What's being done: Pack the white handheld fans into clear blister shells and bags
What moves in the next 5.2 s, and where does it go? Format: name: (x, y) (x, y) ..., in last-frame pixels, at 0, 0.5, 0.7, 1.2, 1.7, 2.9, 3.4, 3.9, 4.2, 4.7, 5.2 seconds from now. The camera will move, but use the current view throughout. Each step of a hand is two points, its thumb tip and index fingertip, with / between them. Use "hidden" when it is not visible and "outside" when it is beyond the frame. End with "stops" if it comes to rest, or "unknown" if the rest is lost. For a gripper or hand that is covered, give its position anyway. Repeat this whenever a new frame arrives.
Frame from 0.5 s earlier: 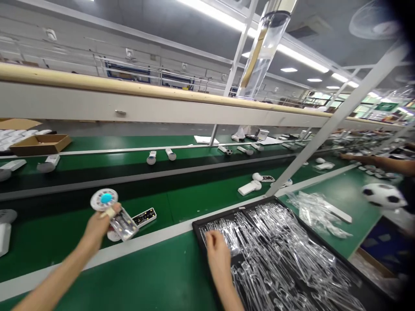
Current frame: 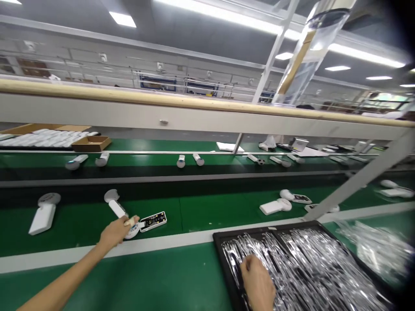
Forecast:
white handheld fan: (146, 224) (141, 217) (160, 218) (180, 230) (178, 238) (142, 205) (117, 209) stops
white handheld fan: (276, 206) (276, 206) (276, 206) (276, 206) (276, 206) (276, 206) (239, 203) (251, 198) (232, 234) (221, 282) (207, 273)
clear plastic shell: hidden (241, 276) (227, 259) (179, 250) (188, 263) (151, 211) hidden hidden hidden hidden hidden
clear plastic shell: hidden hidden hidden hidden hidden hidden hidden hidden (277, 280) (205, 274) (206, 284)
left hand: (137, 215)/(127, 218) (135, 218)/(126, 211) (157, 219)/(150, 202) (180, 219)/(173, 218) (188, 247)/(190, 231) (158, 196)/(150, 192) (233, 221)/(238, 206) (205, 194)/(205, 197) (195, 212)/(197, 214) (196, 233)/(206, 233) (202, 250)/(212, 248)
right hand: (246, 260)/(245, 262) (248, 259)/(251, 265) (225, 250)/(227, 244) (181, 260)/(184, 236) (190, 275)/(192, 247) (257, 273)/(253, 256) unknown

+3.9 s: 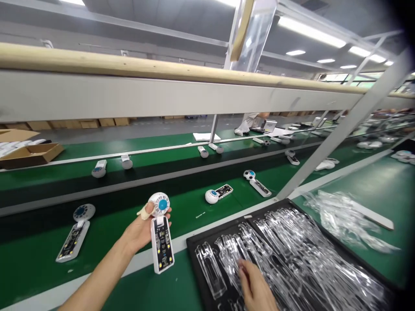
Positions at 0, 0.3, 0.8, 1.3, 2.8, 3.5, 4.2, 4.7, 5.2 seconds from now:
white handheld fan: (161, 233) outside hidden hidden outside stops
white handheld fan: (219, 193) (219, 193) (219, 193) (219, 193) (167, 210) (130, 286) outside (126, 266) (73, 233)
clear plastic shell: hidden (251, 284) outside outside hidden hidden hidden hidden hidden
clear plastic shell: hidden hidden hidden hidden (206, 265) (148, 289) outside (148, 267) hidden
left hand: (160, 201)/(166, 203) (140, 233)/(152, 231) (120, 280)/(149, 265) (127, 309)/(158, 285) (164, 208)/(160, 213) (146, 244)/(143, 237) outside/(148, 290) (147, 237)/(147, 239) (159, 197)/(151, 197)
right hand: (240, 275)/(235, 264) (251, 273)/(247, 277) outside/(157, 284) outside/(152, 303) (215, 271)/(212, 268) (146, 299)/(157, 262) (177, 293)/(166, 294) (197, 269)/(194, 273) (220, 270)/(213, 267)

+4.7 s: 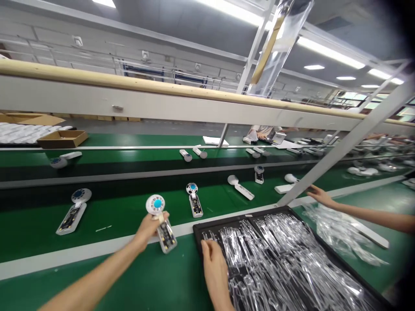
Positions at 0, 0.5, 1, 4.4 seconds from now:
white handheld fan: (161, 223) (130, 193) stops
soccer-pattern handheld fan: (194, 199) (194, 199) (180, 195) (76, 215)
white handheld fan: (241, 187) (241, 187) (241, 187) (156, 249)
left hand: (167, 213)/(165, 216) (174, 186)/(166, 186) (178, 188)/(171, 185) (152, 213)/(159, 209)
right hand: (205, 243)/(201, 247) (221, 252)/(215, 249) unknown

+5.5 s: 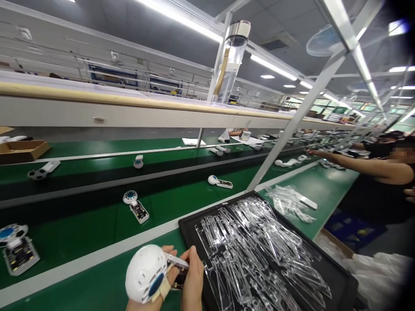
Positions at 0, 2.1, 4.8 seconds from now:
white handheld fan: (156, 272) (91, 213) hidden
white handheld fan: (220, 181) (162, 194) hidden
right hand: (193, 245)/(181, 265) (173, 208)/(170, 193) outside

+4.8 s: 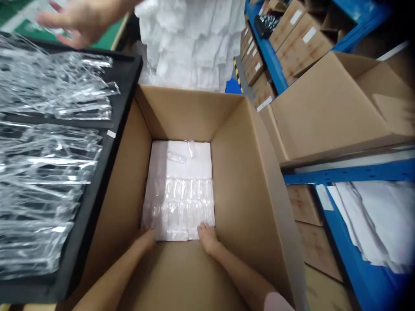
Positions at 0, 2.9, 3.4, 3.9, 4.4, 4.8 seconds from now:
bunch of bagged clear shells: (180, 209) hidden hidden outside outside outside

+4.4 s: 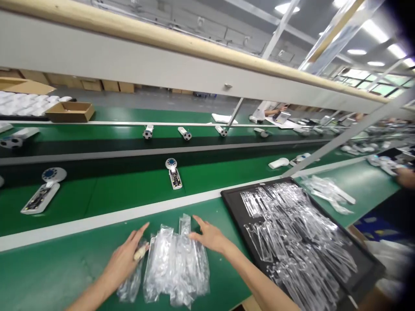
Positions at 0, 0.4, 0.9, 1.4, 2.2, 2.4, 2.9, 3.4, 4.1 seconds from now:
bunch of bagged clear shells: (174, 263) (177, 264) (179, 265) (164, 270) (169, 265) (169, 263) (155, 268) (143, 281) (164, 271)
empty clear plastic bags: hidden hidden (145, 264) outside hidden hidden hidden hidden hidden
left hand: (142, 249)/(150, 229) (160, 238)/(164, 238) (140, 242)/(143, 245) (73, 244)/(68, 247) (163, 221)/(168, 218) (163, 222)/(166, 216) (97, 284)/(105, 239) outside (124, 294)/(135, 273)
right hand: (189, 235)/(193, 216) (186, 218)/(182, 222) (209, 234)/(206, 242) (183, 248)/(181, 248) (173, 220)/(169, 220) (173, 219)/(170, 223) (180, 240)/(179, 254) unknown

